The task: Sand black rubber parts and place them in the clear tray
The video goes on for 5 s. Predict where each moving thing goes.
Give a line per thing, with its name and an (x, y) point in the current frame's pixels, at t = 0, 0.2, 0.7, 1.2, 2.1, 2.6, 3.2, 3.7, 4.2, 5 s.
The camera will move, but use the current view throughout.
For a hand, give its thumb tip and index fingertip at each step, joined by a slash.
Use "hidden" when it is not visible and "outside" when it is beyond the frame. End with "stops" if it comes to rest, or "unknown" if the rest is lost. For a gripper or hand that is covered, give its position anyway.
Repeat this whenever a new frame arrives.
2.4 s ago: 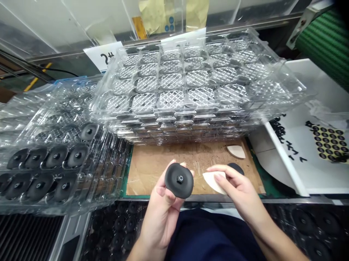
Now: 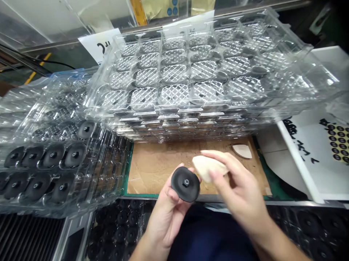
black rubber disc with center stud: (185, 184) (177, 187) (187, 197) (190, 223) (179, 190) (190, 198) (190, 211) (182, 199) (182, 194) (182, 186)
cream wedge-shaped sanding pad: (208, 168) (188, 201) (203, 191) (198, 199) (188, 215) (209, 198) (203, 165) (205, 178) (202, 191) (193, 180)
left hand: (174, 189)/(183, 170) (177, 186)/(179, 170) (173, 211)/(183, 175) (182, 213)/(191, 179) (181, 192)/(180, 172) (186, 216)/(188, 175) (186, 221)/(192, 181) (165, 208)/(180, 177) (184, 205)/(174, 172) (174, 193)/(173, 169)
right hand: (206, 173)/(197, 162) (182, 193)/(168, 190) (210, 194)/(194, 189) (189, 210)/(171, 209) (186, 212)/(169, 210) (216, 198)/(199, 194) (211, 167)/(195, 163) (207, 178)/(201, 172) (206, 201)/(192, 195) (203, 185)/(192, 169)

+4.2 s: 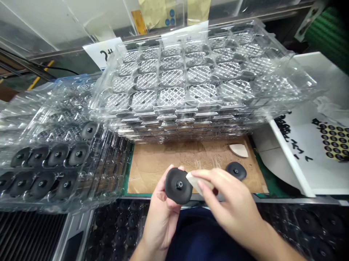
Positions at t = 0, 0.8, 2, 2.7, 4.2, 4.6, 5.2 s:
black rubber disc with center stud: (179, 186) (179, 179) (180, 177) (178, 176) (188, 204) (181, 193) (174, 191)
cream wedge-shaped sanding pad: (197, 182) (188, 171) (213, 177) (210, 194) hidden hidden hidden
left hand: (181, 195)/(172, 167) (172, 184)/(172, 164) (171, 179)/(175, 160) (168, 182)/(174, 161) (193, 196)/(197, 181) (174, 195)/(180, 170) unknown
right hand: (200, 191)/(188, 185) (198, 176)/(187, 161) (212, 175)/(204, 167) (212, 196)/(200, 193) (194, 189)/(175, 200) (196, 176)/(190, 177) (187, 187)/(170, 191)

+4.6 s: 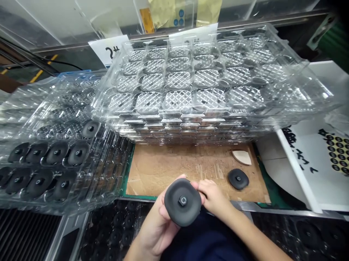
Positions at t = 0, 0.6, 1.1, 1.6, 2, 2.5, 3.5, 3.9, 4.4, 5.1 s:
black rubber disc with center stud: (183, 202) (176, 200) (170, 198) (164, 200) (177, 195) (179, 207) (317, 65) (290, 89) stops
cream wedge-shaped sanding pad: hidden hidden (194, 166) (183, 175) stops
black rubber disc with center stud: hidden hidden hidden hidden hidden hidden hidden hidden outside (221, 215)
right hand: (198, 183)/(192, 183) (193, 202)/(173, 204) (192, 167)/(182, 167) (189, 173)/(181, 169) (201, 182)/(194, 181) (186, 218)/(180, 209) (304, 198)/(283, 194) unknown

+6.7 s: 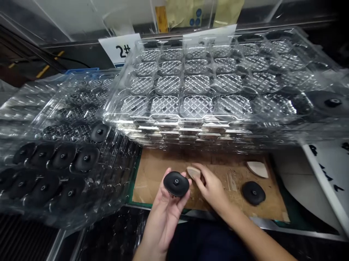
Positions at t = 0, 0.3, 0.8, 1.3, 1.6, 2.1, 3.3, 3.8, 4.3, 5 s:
cream wedge-shaped sanding pad: (194, 173) (210, 190) (217, 205) (229, 231) (217, 243) (215, 189) (215, 215) (218, 185) (228, 187) (230, 218)
black rubber disc with center stud: (176, 183) (186, 187) (212, 210) (222, 223) (211, 221) (193, 196) (201, 216) (196, 208) (208, 210) (223, 234)
left hand: (165, 184)/(170, 170) (179, 187)/(182, 173) (214, 216)/(208, 192) (213, 233)/(205, 193) (207, 218)/(198, 188) (181, 198)/(183, 178) (201, 233)/(185, 185) (197, 224)/(180, 183) (206, 229)/(190, 183) (211, 249)/(204, 191)
right hand: (196, 178)/(189, 170) (209, 189)/(201, 185) (223, 219)/(202, 206) (233, 231)/(219, 233) (234, 245)/(214, 241) (216, 186)/(207, 178) (221, 219)/(206, 211) (217, 191)/(207, 184) (232, 200)/(222, 176) (242, 226)/(220, 216)

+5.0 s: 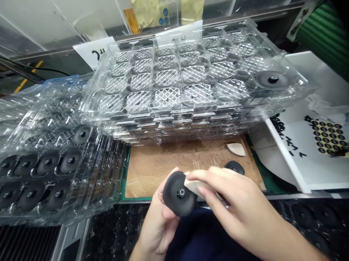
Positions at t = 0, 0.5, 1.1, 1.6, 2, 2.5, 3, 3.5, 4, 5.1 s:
cream wedge-shaped sanding pad: (195, 186) (200, 175) (205, 166) (209, 175) (214, 185) (178, 175) (181, 183) (198, 167) (208, 186) (199, 176)
black rubber disc with center stud: (180, 194) (191, 218) (192, 201) (192, 212) (183, 183) (185, 191) (184, 200) (175, 189) (174, 181) (184, 201)
left hand: (172, 207)/(177, 171) (187, 212)/(200, 195) (178, 208)/(199, 182) (187, 202)/(203, 187) (170, 191)/(181, 165) (184, 194)/(181, 170) (177, 208)/(188, 172) (161, 192)/(175, 168) (160, 183)/(174, 170) (175, 220)/(180, 177)
right hand: (200, 188)/(184, 185) (192, 193)/(176, 198) (206, 170)/(198, 163) (202, 200)/(184, 205) (214, 180)/(204, 174) (184, 182)/(171, 175) (198, 187)/(180, 187) (200, 165)/(192, 160) (207, 181)/(199, 177) (202, 175)/(195, 172)

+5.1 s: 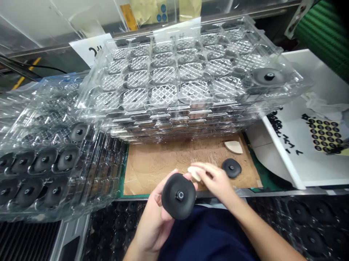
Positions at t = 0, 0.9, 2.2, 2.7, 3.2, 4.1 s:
cream wedge-shaped sanding pad: (196, 173) (168, 197) (187, 187) (182, 177) (179, 173) (179, 173)
black rubber disc with center stud: (179, 196) hidden (174, 195) (175, 216) (164, 218) (177, 226)
right hand: (198, 172)/(191, 169) (190, 192)/(169, 199) (192, 191)/(180, 189) (170, 192)/(152, 193) (185, 167)/(178, 165) (198, 207)/(191, 203)

